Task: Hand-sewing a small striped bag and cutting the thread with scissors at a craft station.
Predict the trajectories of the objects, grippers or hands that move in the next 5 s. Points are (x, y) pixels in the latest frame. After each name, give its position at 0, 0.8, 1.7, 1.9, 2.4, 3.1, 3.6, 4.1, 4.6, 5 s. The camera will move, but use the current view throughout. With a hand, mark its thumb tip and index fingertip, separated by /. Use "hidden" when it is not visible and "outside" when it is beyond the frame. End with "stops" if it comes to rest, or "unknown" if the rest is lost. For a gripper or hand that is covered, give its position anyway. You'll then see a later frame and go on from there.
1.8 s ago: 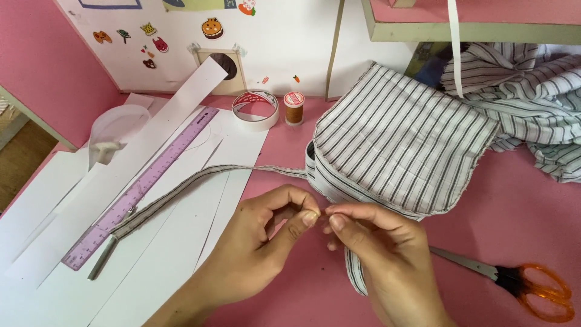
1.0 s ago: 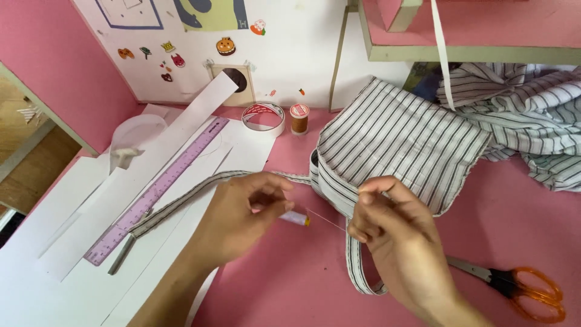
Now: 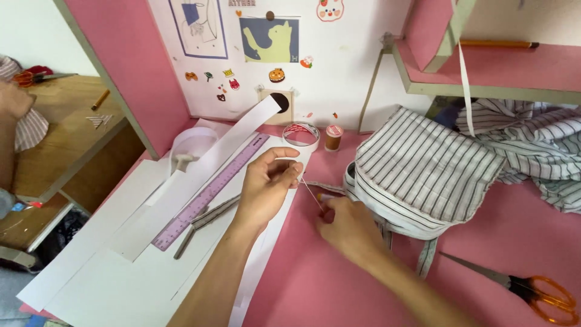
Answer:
orange-handled scissors: (515, 284) (515, 284) (515, 284) (515, 284) (521, 285) (532, 291) (499, 283) (372, 266) (354, 260) (350, 253)
white thread spool with yellow ends: (326, 199) (324, 193) (324, 223) (324, 232) stops
needle with white thread: (306, 186) (260, 154) (161, 203) (157, 224) (285, 250) (254, 252) (252, 230) (260, 209) (268, 202) (266, 193)
left hand: (298, 167)/(298, 156) (251, 134)/(245, 132) (158, 200)/(151, 191) (154, 224)/(152, 212) (281, 250)/(282, 226) (243, 253)/(245, 257) (246, 234)/(245, 238) (250, 214)/(254, 219) (259, 207)/(265, 210) (259, 196)/(265, 201)
right hand: (314, 220)/(319, 221) (325, 214)/(322, 215) (311, 233)/(311, 211) (359, 254)/(361, 215) (550, 311)/(525, 273) outside/(540, 289) (535, 309)/(498, 266) (395, 292)/(387, 259) (374, 284)/(368, 251) (395, 279)/(366, 247)

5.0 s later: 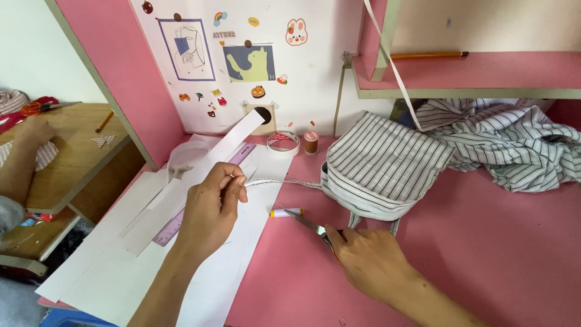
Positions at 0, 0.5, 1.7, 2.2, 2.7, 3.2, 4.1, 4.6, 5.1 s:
orange-handled scissors: (325, 236) (357, 239) stops
needle with white thread: (242, 179) (245, 170) (300, 184) (366, 173) (379, 173) (378, 176) (372, 181) (368, 182) (370, 186)
left hand: (237, 181)/(242, 185) (236, 171)/(242, 175) (292, 171)/(291, 181) (325, 162)/(327, 158) (368, 186)/(370, 179) (369, 180)/(370, 173) (362, 186)/(365, 181) (356, 196)/(361, 192) (365, 203)/(370, 204)
right hand: (357, 250)/(332, 225) (362, 253)/(365, 237) (300, 229)/(295, 225) (366, 156)/(356, 152) (382, 161)/(374, 156) (382, 163)/(375, 158) (376, 165)/(370, 161) (385, 162)/(381, 158) (389, 163)/(385, 156)

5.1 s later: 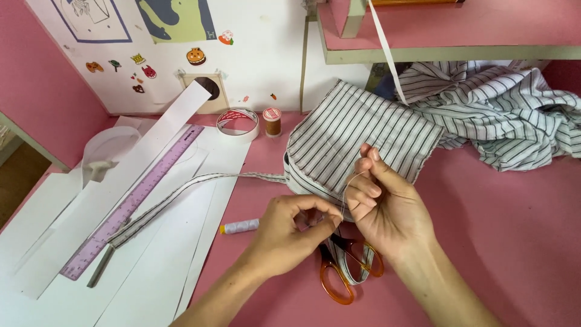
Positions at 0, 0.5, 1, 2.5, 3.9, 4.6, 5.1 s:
needle with white thread: (345, 193) (345, 194) (342, 194) (336, 86) (332, 89) (330, 90) (340, 71)
left hand: (339, 219)/(345, 221) (345, 221)/(350, 220) (338, 215)/(343, 213) (326, 79)/(317, 101) (295, 96)/(304, 93) (322, 49)/(325, 57) (350, 61)/(351, 63)
right hand: (370, 161)/(365, 150) (369, 161)/(365, 151) (369, 159)/(365, 149) (463, 152)/(453, 140) (321, 103)/(315, 71) (340, 93)/(329, 99) (343, 85)/(330, 88)

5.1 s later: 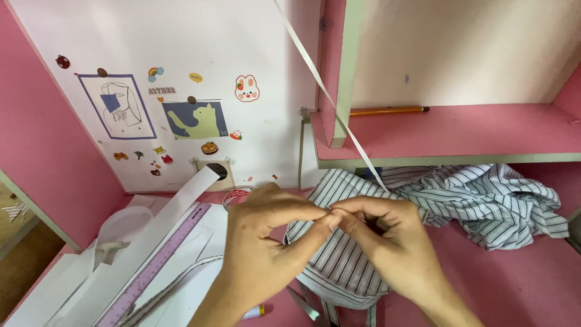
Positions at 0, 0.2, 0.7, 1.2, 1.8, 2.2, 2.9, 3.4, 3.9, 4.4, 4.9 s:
needle with white thread: (330, 213) (329, 209) (336, 206) (341, 214) (331, 213) (334, 214) (340, 211) (326, 211) (335, 210) (337, 210) (344, 212)
left hand: (337, 215)/(337, 218) (323, 215)/(320, 194) (331, 204)/(328, 208) (324, 209)/(341, 205) (322, 218)/(322, 217) (324, 221)/(327, 219) (333, 215)/(340, 212) (311, 206)/(312, 206) (360, 254)/(362, 227) (348, 245)/(359, 247) (371, 260)/(370, 266)
right hand: (334, 216)/(324, 216) (334, 214)/(325, 212) (339, 209)/(329, 215) (340, 216)/(326, 218) (337, 211)/(326, 210) (339, 213)/(335, 216) (343, 211)/(334, 214) (338, 219)/(324, 214) (342, 211)/(330, 212) (341, 212)/(329, 211) (349, 209)/(336, 211)

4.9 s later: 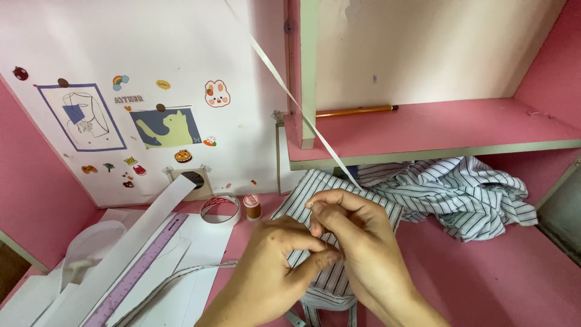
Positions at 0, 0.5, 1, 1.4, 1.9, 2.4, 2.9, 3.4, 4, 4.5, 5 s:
needle with white thread: (312, 209) (306, 211) (300, 212) (304, 216) (311, 232) (285, 223) (281, 221) (297, 196) (294, 212) (288, 213) (287, 221)
left hand: (341, 255)/(340, 261) (290, 223)/(291, 205) (312, 228)/(326, 227) (311, 235)/(314, 247) (315, 254)/(320, 256) (276, 221)/(281, 223) (265, 214)/(272, 220) (251, 194)/(263, 204) (281, 209)/(288, 205) (279, 218)/(279, 185) (271, 218)/(285, 208)
right hand: (317, 206)/(305, 209) (307, 215)/(301, 215) (307, 213)/(301, 211) (308, 213)/(299, 209) (302, 214)/(297, 221) (280, 233)/(271, 229) (282, 230)/(272, 231) (309, 204)/(298, 199) (294, 222)/(289, 211) (294, 220)/(286, 213) (288, 231)/(280, 222)

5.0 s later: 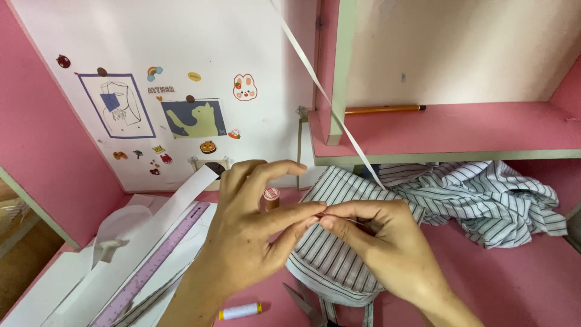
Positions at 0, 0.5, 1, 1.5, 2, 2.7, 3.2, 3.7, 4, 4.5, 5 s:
needle with white thread: (321, 215) (316, 213) (317, 216) (320, 209) (318, 207) (330, 199) (334, 194) (334, 198) (334, 199) (319, 223) (318, 227)
left hand: (308, 212)/(324, 203) (305, 211)/(305, 213) (309, 209)/(307, 211) (311, 209)/(317, 207) (304, 196)/(309, 197) (304, 200)/(322, 200) (336, 219)/(338, 219) (336, 233)/(339, 231) (341, 238)/(341, 239) (309, 216)/(319, 202) (311, 212)/(318, 218)
right hand: (320, 226)/(312, 216) (317, 221)/(317, 212) (321, 224)/(316, 220) (324, 220)/(315, 217) (327, 216)/(330, 206) (335, 205)/(326, 204) (337, 206)/(327, 202) (339, 210)/(333, 206) (341, 210)/(335, 206) (329, 230)/(320, 233) (327, 233)/(316, 236)

